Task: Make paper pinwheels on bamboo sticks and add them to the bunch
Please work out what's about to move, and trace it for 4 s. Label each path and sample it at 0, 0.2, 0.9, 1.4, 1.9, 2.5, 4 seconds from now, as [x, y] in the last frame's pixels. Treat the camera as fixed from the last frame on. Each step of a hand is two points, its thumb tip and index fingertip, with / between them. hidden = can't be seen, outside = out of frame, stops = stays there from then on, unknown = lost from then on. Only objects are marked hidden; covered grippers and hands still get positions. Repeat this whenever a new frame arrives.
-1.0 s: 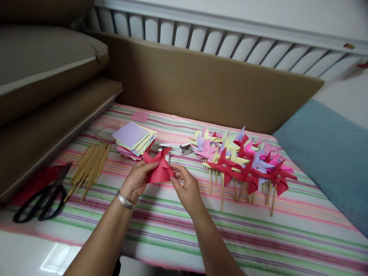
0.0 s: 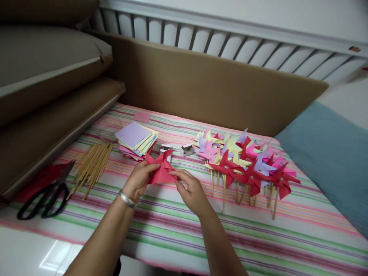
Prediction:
red paper pinwheel: [161, 169] [161, 169] [164, 172] [168, 174] [169, 175] [169, 176] [125, 164]
left hand: [163, 164]/[162, 163] [163, 164]/[162, 163] [169, 169]/[167, 169] [174, 173]/[172, 173] [175, 173]/[173, 173] [176, 175]/[175, 174] [124, 162]/[129, 156]
right hand: [177, 182]/[168, 173] [177, 181]/[168, 172] [174, 180]/[170, 180] [174, 176]/[173, 179] [176, 175]/[176, 179] [176, 176]/[175, 178] [158, 149]/[161, 146]

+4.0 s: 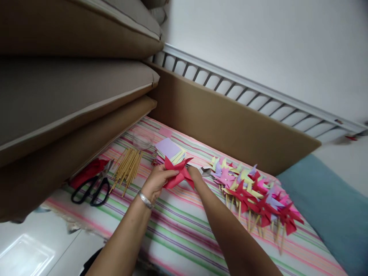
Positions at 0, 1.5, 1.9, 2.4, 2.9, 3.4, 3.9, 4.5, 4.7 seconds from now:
red paper pinwheel: [179, 172] [192, 180] [200, 184] [204, 189] stops
left hand: [182, 171]/[181, 167] [195, 179]/[191, 177] [204, 185]/[199, 184] [209, 190]/[206, 188] [208, 189]/[206, 188] [211, 190]/[208, 189] stops
right hand: [182, 164]/[184, 162] [198, 194]/[195, 193] [216, 195]/[214, 195] [208, 194]/[206, 193] stops

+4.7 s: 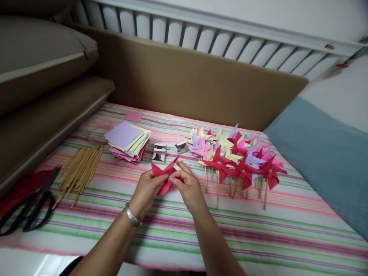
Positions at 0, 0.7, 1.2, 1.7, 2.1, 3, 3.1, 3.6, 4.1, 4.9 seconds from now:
red paper pinwheel: [166, 176] [168, 177] [169, 177] [169, 177] [157, 176] [44, 168] [20, 161] [28, 154] [135, 173] [168, 181]
bamboo stick: hidden hidden hidden hidden hidden hidden [115, 189] [141, 179] [169, 167] [166, 170]
left hand: [171, 174]/[171, 173] [173, 177]/[172, 175] [174, 178]/[171, 176] [174, 178]/[173, 174] [162, 176]/[162, 172] [45, 166]/[46, 161] [28, 162]/[24, 158] [40, 155]/[33, 154] [135, 170]/[135, 167] [163, 176]/[165, 176]
right hand: [171, 178]/[169, 178] [173, 176]/[174, 177] [173, 177]/[175, 178] [174, 176]/[175, 174] [171, 182]/[175, 171] unknown

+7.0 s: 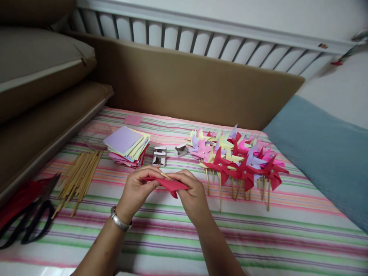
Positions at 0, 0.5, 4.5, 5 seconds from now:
red paper pinwheel: [169, 184] [169, 183] [265, 179] [265, 179]
bamboo stick: [165, 176] [162, 174] [266, 201] [266, 201]
right hand: [175, 183]/[165, 176] [174, 179]/[163, 176] [124, 147]/[124, 140] [125, 144]/[127, 139]

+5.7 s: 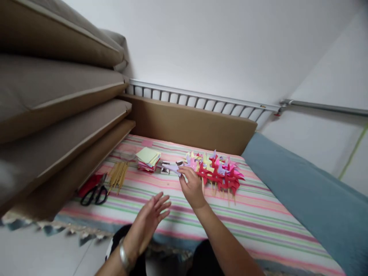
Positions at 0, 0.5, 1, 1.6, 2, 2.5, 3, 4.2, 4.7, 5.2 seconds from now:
lavender paper square: [173, 168] [185, 201] [185, 202] [185, 208] [187, 212] [190, 215] [188, 219] [181, 214] [185, 217] [185, 219]
left hand: [152, 198]/[164, 194] [177, 202]/[180, 188] [179, 204]/[180, 189] [184, 210]/[185, 200] [190, 215]/[189, 211] [195, 219]/[197, 217] [193, 222]/[189, 213] [183, 215]/[179, 215] [187, 223]/[184, 224] [192, 226]/[189, 227]
right hand: [182, 173]/[176, 171] [205, 220]/[200, 209] [206, 221]/[203, 209] [198, 236]/[191, 233] [198, 233]/[194, 232] [196, 220]/[194, 221] [195, 219]/[195, 198] [197, 236]/[190, 229] [190, 227]/[189, 229] [190, 225]/[189, 225]

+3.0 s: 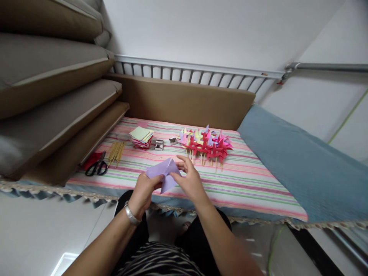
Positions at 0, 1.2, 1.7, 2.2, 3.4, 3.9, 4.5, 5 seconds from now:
left hand: [167, 175]/[166, 170] [162, 172]/[160, 173] [166, 178]/[165, 180] [168, 179]/[167, 181] [169, 181]/[168, 180] [166, 176]/[165, 175] [167, 175]/[166, 173] [170, 178]/[169, 174]
right hand: [171, 174]/[173, 159] [174, 187]/[168, 182] [168, 181]/[168, 183] [169, 180]/[169, 180] [170, 178]/[169, 179] [176, 175]/[178, 168] [169, 178]/[169, 178] [171, 174]/[170, 175]

